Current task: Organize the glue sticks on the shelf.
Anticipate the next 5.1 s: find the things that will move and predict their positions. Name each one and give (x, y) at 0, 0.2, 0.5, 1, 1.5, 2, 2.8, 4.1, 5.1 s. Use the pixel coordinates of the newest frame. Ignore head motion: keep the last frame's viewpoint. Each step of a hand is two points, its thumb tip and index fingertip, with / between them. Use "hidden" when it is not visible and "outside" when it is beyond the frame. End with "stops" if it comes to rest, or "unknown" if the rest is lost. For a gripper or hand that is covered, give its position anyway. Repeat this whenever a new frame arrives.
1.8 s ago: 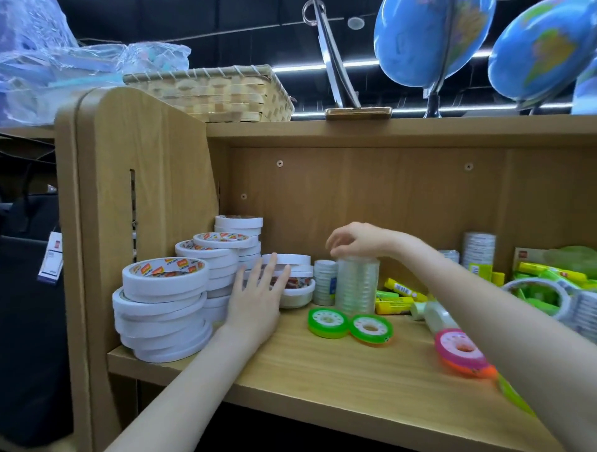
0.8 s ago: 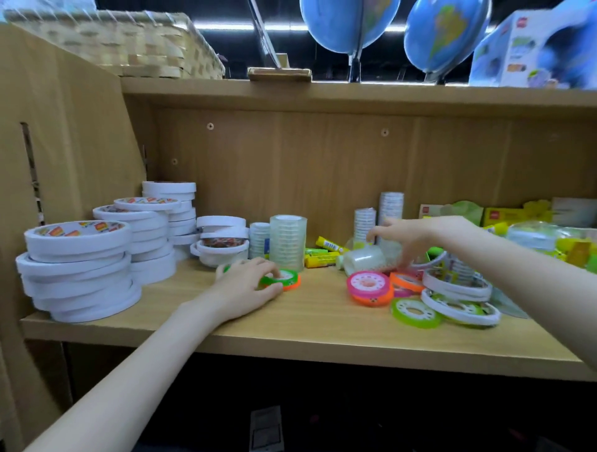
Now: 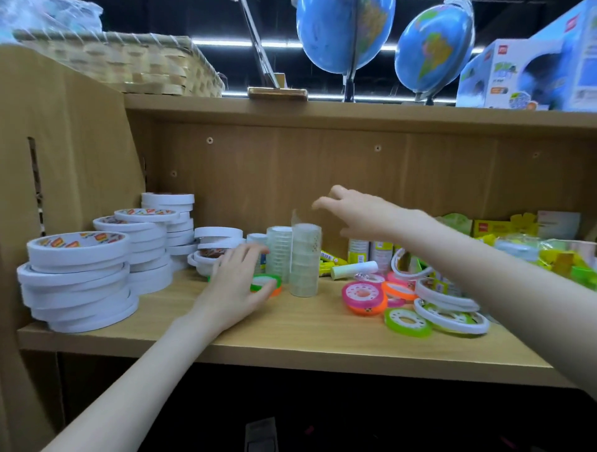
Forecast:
thin white tape roll: (446, 297) (446, 297) (446, 297) (429, 283) (385, 262) (382, 269) (365, 242) (124, 306) hidden
white tape rolls with printed core: (451, 319) (451, 319) (451, 319) (433, 315) (415, 283) (411, 282) (447, 299) (177, 295) (169, 292)
narrow tape tube with barcode label: (446, 283) (446, 283) (446, 283) (435, 267) (393, 267) (400, 278) (393, 276) stops
green tape roll: (237, 282) (237, 282) (237, 282) (237, 282) (237, 282) (237, 282) (237, 282) hidden (241, 300)
orange tape rolls: (399, 292) (399, 292) (399, 292) (373, 275) (357, 284) (357, 288) (357, 288) (357, 288) hidden
left hand: (278, 278)/(269, 252) (317, 280)/(321, 251) (429, 335)/(418, 282) (388, 320)/(378, 292) (391, 291)/(375, 249) (371, 292)/(370, 255) (365, 264)/(364, 257) (142, 321)/(138, 311) (255, 309)/(246, 289)
right hand: (344, 222)/(315, 206) (399, 266)/(387, 260) (464, 340)/(439, 300) (438, 326)/(421, 310) (408, 282)/(401, 268) (422, 271)/(413, 270) (429, 272)/(430, 277) (190, 299)/(189, 279) (283, 302)/(283, 286)

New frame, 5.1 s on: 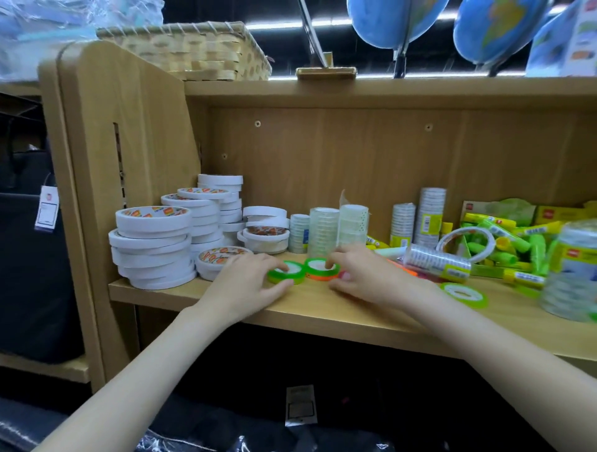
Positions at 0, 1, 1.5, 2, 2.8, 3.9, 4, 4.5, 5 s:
stack of clear tape rolls: (353, 228) (353, 228) (353, 228) (353, 228) (353, 228) (353, 228) (353, 228) (340, 237) (331, 234)
green tape roll: (287, 271) hidden hidden (291, 262) hidden (272, 254) stops
green and orange tape rolls: (322, 269) (329, 239) (310, 247) (326, 246) (326, 246) (326, 246) (326, 246) hidden hidden
orange tape rolls: hidden (392, 262) (380, 265) (383, 244) (340, 267) (313, 263) stops
lime tape roll: (425, 291) (425, 291) (425, 291) (425, 291) hidden (369, 302) (365, 303) (294, 243) hidden
left hand: (299, 281)/(291, 264) (331, 250)/(320, 244) (304, 259)/(297, 244) (310, 269)/(303, 234) (317, 229)/(317, 235) (365, 302)/(361, 282) (370, 313)/(362, 293) (311, 248)/(295, 240) (348, 253)/(333, 205)
right hand: (326, 278)/(325, 263) (378, 280)/(364, 252) (364, 279)/(358, 260) (364, 253)/(361, 232) (345, 280)/(347, 260) (402, 260)/(389, 252) (385, 261)/(382, 234) (334, 247)/(340, 204) (365, 249)/(357, 220)

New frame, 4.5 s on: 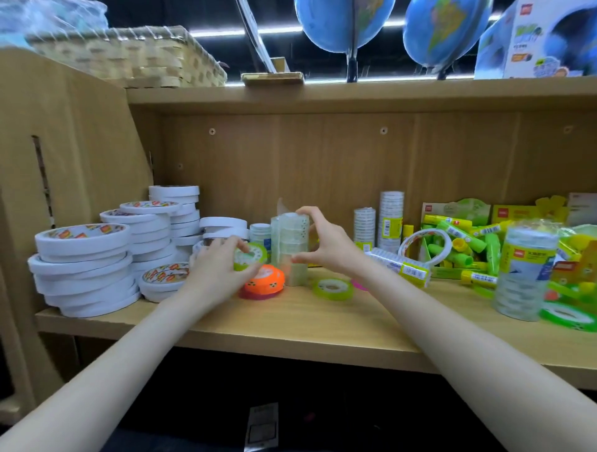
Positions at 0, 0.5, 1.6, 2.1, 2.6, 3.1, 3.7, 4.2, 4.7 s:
lime tape roll: (249, 255) hidden (235, 260) stops
bunch of yellow and green glue sticks: (328, 254) (328, 254) (412, 190) outside (591, 241) (506, 266) (502, 272) (516, 279) (539, 286)
clear tape pack with yellow label: (525, 271) (525, 271) (525, 271) (525, 271) (486, 269) (439, 258) (446, 250) (438, 245) (438, 245)
yellow glue stick: hidden hidden hidden hidden hidden hidden (526, 282) (538, 297) (543, 288)
left hand: (264, 261)/(249, 253) (300, 265)/(284, 214) (294, 251)/(299, 218) (494, 271)/(477, 226) (511, 278)/(487, 226) (461, 262)/(420, 208) (453, 271)/(462, 245) (460, 279)/(473, 252) (521, 283)/(536, 246)
right hand: (289, 258)/(295, 212) (326, 257)/(319, 227) (391, 194)/(397, 179) outside/(595, 134) (548, 240)/(554, 193) (473, 264)/(478, 232) (480, 253)/(486, 237) (488, 258)/(489, 247) (546, 265)/(514, 258)

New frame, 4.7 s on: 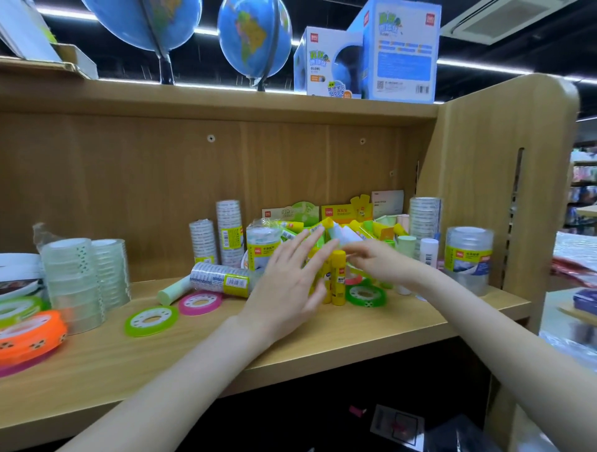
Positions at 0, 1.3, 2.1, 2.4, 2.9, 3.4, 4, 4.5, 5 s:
lime tape roll: hidden hidden (336, 289) (336, 289) (336, 289) (348, 297) (353, 301) (375, 301) (360, 298)
yellow glue stick: (338, 278) (348, 290) (332, 237) (332, 254) (313, 272) (314, 282) (317, 298) hidden hidden
left hand: (320, 278)/(332, 241) (320, 289)/(319, 274) (294, 306)/(284, 292) (297, 288)/(281, 287) (283, 294)/(308, 251) (281, 309)/(299, 278) (309, 296)/(326, 273) (316, 300)/(309, 300) (325, 296)/(333, 271)
right hand: (350, 255)/(330, 252) (347, 263)/(337, 266) (330, 241)/(342, 233) (323, 267)/(325, 224) (327, 274)/(322, 256) (331, 307)/(322, 279) (354, 313)/(347, 283) (357, 323)/(374, 310) (326, 311)/(328, 277)

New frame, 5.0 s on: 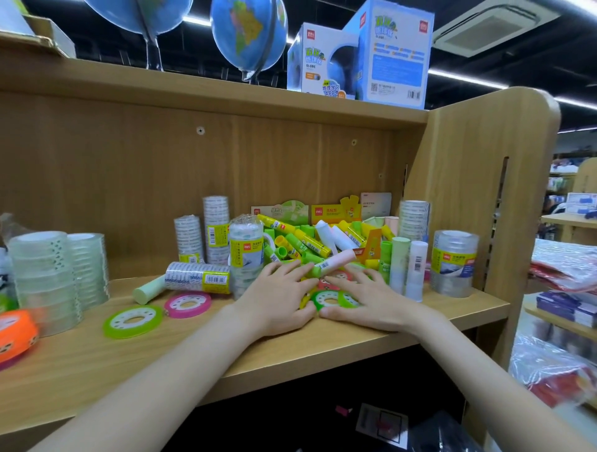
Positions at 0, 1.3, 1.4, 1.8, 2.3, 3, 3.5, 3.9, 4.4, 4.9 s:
green tape roll: (327, 300) (344, 308) (341, 318) (327, 281) (326, 298) (312, 304) (307, 293) (320, 297) (325, 306) (299, 260)
coral pink tape roll: (344, 285) (344, 285) (344, 285) (344, 285) (328, 309) (314, 314) (313, 313) (320, 311) (317, 318) (284, 278)
lime tape roll: (351, 299) (389, 291) (383, 304) (380, 290) (384, 303) (353, 290) (357, 294) (366, 304) (372, 297) (353, 294)
green tape roll: hidden hidden hidden hidden (356, 305) (356, 305) (353, 312) (354, 318) (363, 311) (350, 307)
pale pink glue stick: (334, 262) (345, 284) stops
left hand: (317, 297)/(324, 271) (339, 332)/(339, 301) (337, 341)/(335, 309) (326, 259)/(319, 269) (345, 314)/(331, 290) (334, 317)/(331, 288) (338, 328)/(321, 279) (336, 318)/(333, 284) (336, 322)/(340, 290) (311, 281)/(309, 248)
right hand: (318, 312)/(318, 277) (364, 303)/(371, 275) (361, 320)/(360, 291) (356, 295)/(358, 278) (359, 315)/(359, 298) (331, 272)/(323, 267) (341, 301)/(342, 287) (343, 326)/(346, 303) (359, 315)/(356, 269) (338, 310)/(342, 292)

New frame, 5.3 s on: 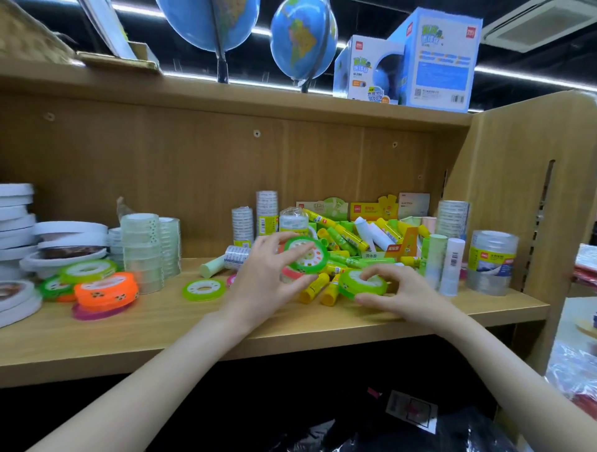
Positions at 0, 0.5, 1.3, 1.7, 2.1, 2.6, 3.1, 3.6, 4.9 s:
green tape roll: (305, 255) (178, 276) (172, 287) stops
coral pink tape roll: (295, 270) (166, 293) (160, 299) stops
lime tape roll: (363, 281) (284, 285) (312, 298) (303, 291) (275, 291) (253, 285) stops
green tape roll: (360, 292) (289, 292) hidden hidden hidden (248, 299) (248, 299) (248, 299) hidden
pale pink glue stick: (386, 267) (386, 267) (392, 268) (395, 269) (380, 256) stops
yellow glue stick: (332, 290) (332, 290) (332, 290) (332, 290) (332, 290) (386, 302) (404, 264) hidden (408, 270)
yellow glue stick: (313, 287) (313, 287) (313, 287) (313, 287) (313, 287) (334, 286) (339, 287) (336, 288) (341, 275)
green glue stick: hidden hidden (348, 266) (348, 266) (348, 266) (348, 266) (348, 266) (348, 266) (395, 267)
left hand: (316, 273)/(313, 244) (194, 289)/(184, 269) (328, 300)/(328, 268) (318, 296)/(319, 270) (304, 294)/(287, 282) (334, 289)/(317, 279) (337, 288)/(329, 278) (336, 290)/(326, 282) (334, 280)/(324, 274)
right hand: (351, 297)/(359, 283) (286, 297)/(289, 277) (381, 291)/(393, 286) (386, 265)/(385, 240) (370, 260)/(388, 236) (363, 301)/(369, 290) (397, 259)/(405, 242) (370, 249)/(369, 236) (389, 272)/(401, 271)

